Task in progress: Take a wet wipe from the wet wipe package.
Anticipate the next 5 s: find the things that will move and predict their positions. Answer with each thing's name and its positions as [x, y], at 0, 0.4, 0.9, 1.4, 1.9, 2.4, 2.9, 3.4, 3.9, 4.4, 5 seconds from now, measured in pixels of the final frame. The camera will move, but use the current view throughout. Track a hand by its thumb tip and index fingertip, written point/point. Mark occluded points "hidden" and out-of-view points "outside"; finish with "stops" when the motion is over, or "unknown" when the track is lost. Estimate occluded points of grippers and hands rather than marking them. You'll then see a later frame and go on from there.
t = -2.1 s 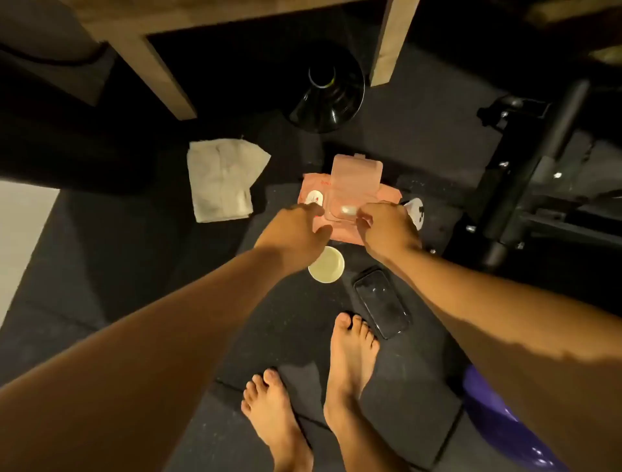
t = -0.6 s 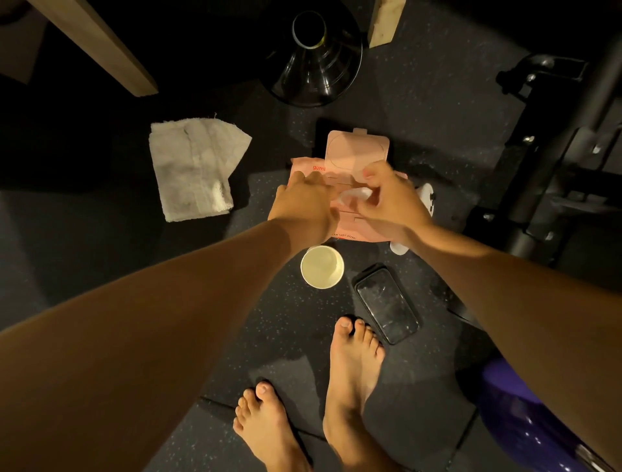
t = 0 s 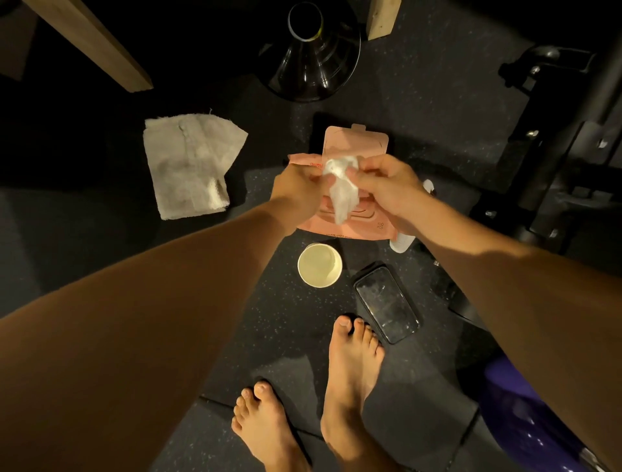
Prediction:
white wet wipe: [342, 187] [338, 176] [375, 185] [396, 128] [402, 58] outside [560, 30] [465, 43] hidden hidden hidden
left hand: [333, 176]/[328, 175] [323, 184]/[329, 187] [320, 205]/[321, 196] [369, 159]/[353, 170] [318, 70]/[328, 75] [320, 179]/[332, 164] [327, 199]/[323, 192] [439, 173]/[410, 68] unknown
right hand: [345, 172]/[352, 170] [333, 202]/[348, 189] [391, 191]/[401, 178] [399, 58]/[400, 70] outside outside [373, 297]/[367, 288] [389, 293]/[382, 276] unknown

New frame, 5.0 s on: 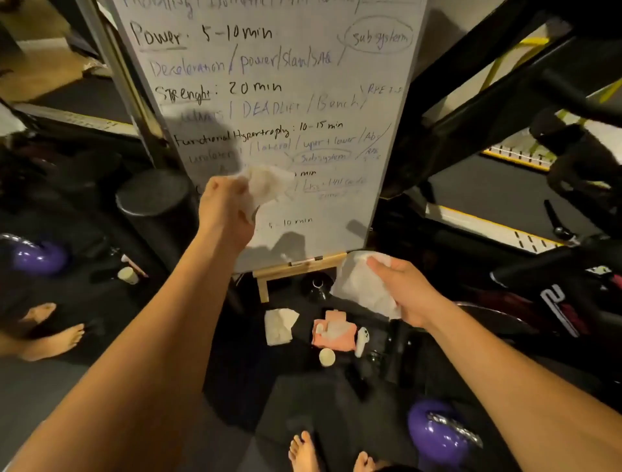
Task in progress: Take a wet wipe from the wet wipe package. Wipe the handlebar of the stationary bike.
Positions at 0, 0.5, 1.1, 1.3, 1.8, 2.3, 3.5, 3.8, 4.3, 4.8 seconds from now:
white wet wipe: [264, 187] [307, 304] [312, 347] [332, 330] [543, 291] outside outside outside outside outside
white wet wipe: [364, 284] [361, 319] [338, 331] [338, 331] [338, 331] [338, 331] [338, 331] hidden hidden hidden
left hand: [245, 181]/[246, 176] [297, 313]/[297, 297] [308, 346]/[311, 328] [329, 331]/[333, 307] [538, 257]/[554, 239] outside outside outside outside [613, 252]/[609, 232]
right hand: [369, 256]/[360, 260] [358, 324]/[366, 323] [343, 329]/[349, 336] [347, 314]/[333, 329] [564, 253]/[527, 264] outside outside outside outside outside

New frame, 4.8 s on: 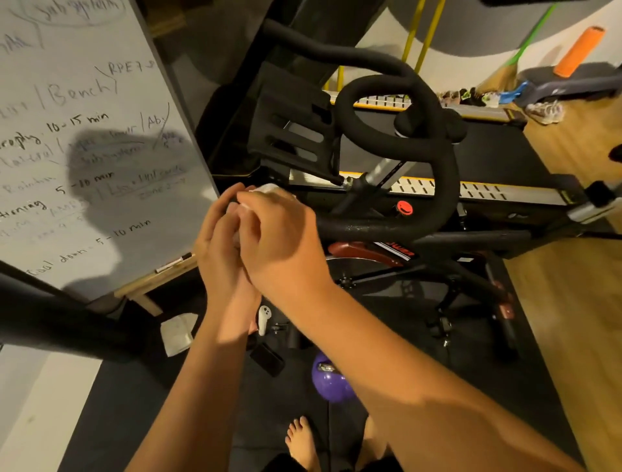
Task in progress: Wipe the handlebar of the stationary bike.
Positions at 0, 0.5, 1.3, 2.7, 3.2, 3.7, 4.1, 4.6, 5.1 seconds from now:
white wet wipe: [266, 191] [287, 226] [261, 219] [316, 224] [417, 215] [373, 220] [451, 189] [456, 131] [449, 131]
left hand: [238, 211]/[245, 191] [237, 220]/[219, 184] [306, 264]/[279, 223] [328, 254]/[331, 248] [426, 240]/[424, 223] [379, 232]/[381, 231] [458, 205]/[461, 198] [452, 159]/[441, 148] [453, 156]/[435, 148]
right hand: [246, 198]/[240, 198] [294, 213]/[293, 208] [225, 173]/[228, 183] [317, 206]/[319, 223] [410, 196]/[427, 207] [384, 219]/[383, 218] [454, 184]/[453, 186] [456, 117]/[453, 113] [456, 139]/[455, 140]

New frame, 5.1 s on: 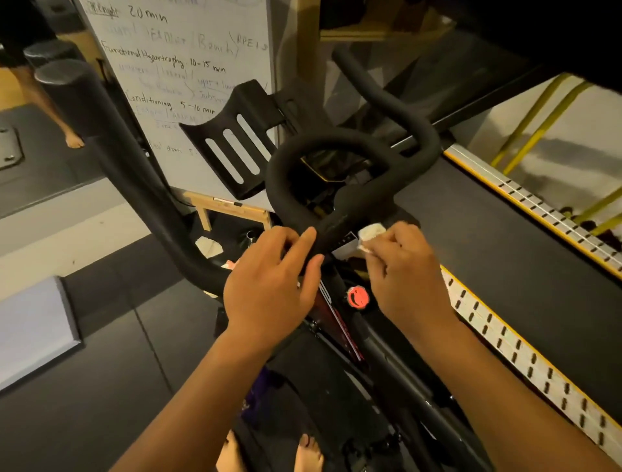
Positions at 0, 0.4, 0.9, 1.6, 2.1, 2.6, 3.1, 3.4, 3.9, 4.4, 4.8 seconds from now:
white wet wipe: [371, 235] [399, 220] [397, 224] [318, 241] [319, 239] [414, 207] [406, 206] [352, 283] [374, 248] [385, 224] [371, 237]
left hand: [318, 253]/[309, 229] [318, 253]/[307, 232] [322, 248]/[311, 219] [301, 277]/[304, 203] [281, 229]/[293, 193] [328, 238]/[322, 208] [320, 243]/[319, 209] [320, 245]/[319, 210] [314, 245]/[321, 210] stops
right hand: [374, 249]/[372, 249] [404, 220]/[403, 210] [384, 236]/[388, 237] [307, 240]/[295, 242] [307, 246]/[294, 236] [406, 210]/[406, 220] [413, 214]/[405, 211] [370, 274]/[353, 269] [386, 261]/[374, 243] [389, 226]/[387, 231] [371, 250]/[371, 253]

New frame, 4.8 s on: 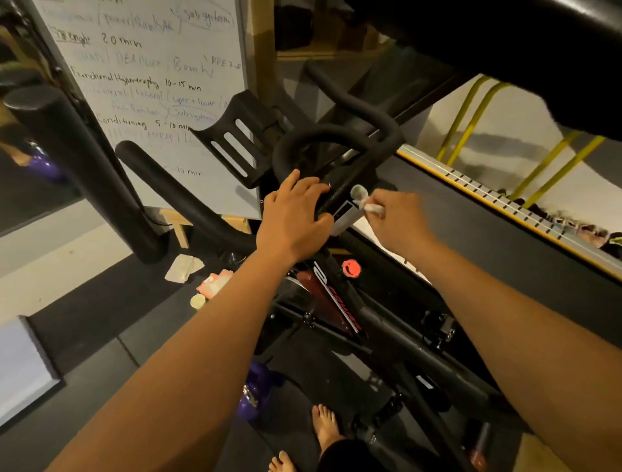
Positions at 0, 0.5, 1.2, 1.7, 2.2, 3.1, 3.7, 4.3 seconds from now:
white wet wipe: [364, 200] [377, 177] [331, 194] [316, 202] [349, 169] [358, 181] [387, 141] [405, 144]
left hand: [325, 211]/[326, 183] [321, 211]/[326, 178] [297, 190]/[306, 173] [294, 188]/[305, 174] [294, 191]/[303, 176] [299, 186]/[306, 176] [379, 159]/[367, 147] [377, 153]/[367, 135]
right hand: [366, 209]/[366, 213] [379, 186]/[378, 185] [320, 207]/[312, 203] [316, 209]/[308, 206] [340, 193]/[336, 190] [372, 187]/[365, 188] [391, 127]/[389, 131] [407, 126]/[402, 129]

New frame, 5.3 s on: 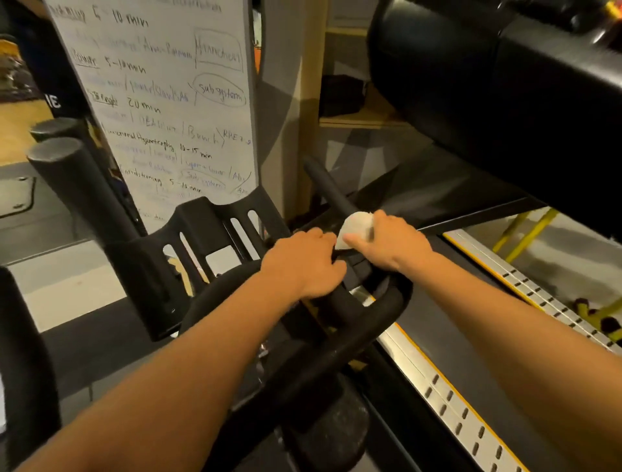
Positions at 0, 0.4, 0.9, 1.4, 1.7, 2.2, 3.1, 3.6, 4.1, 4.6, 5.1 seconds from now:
white wet wipe: [355, 230] [325, 183] [336, 202] [309, 183] [365, 242] [304, 175] [369, 305] [381, 326] [345, 315] [323, 274] [286, 265]
left hand: [348, 257]/[337, 243] [334, 229]/[332, 229] [326, 225]/[323, 231] [337, 238]/[334, 242] [342, 249]/[336, 256] [341, 247]/[330, 253] [369, 308]/[382, 316] [382, 321]/[378, 310] [320, 317]/[339, 306] [315, 287]/[316, 286] [253, 280]/[263, 266]
right hand: [352, 234]/[375, 225] [324, 182]/[330, 176] [350, 207]/[347, 201] [318, 170]/[309, 150] [370, 235]/[360, 221] [308, 160]/[299, 133] [384, 265]/[363, 285] [379, 322]/[379, 318] [366, 307]/[368, 315] [332, 267]/[327, 270] [307, 258]/[292, 258]

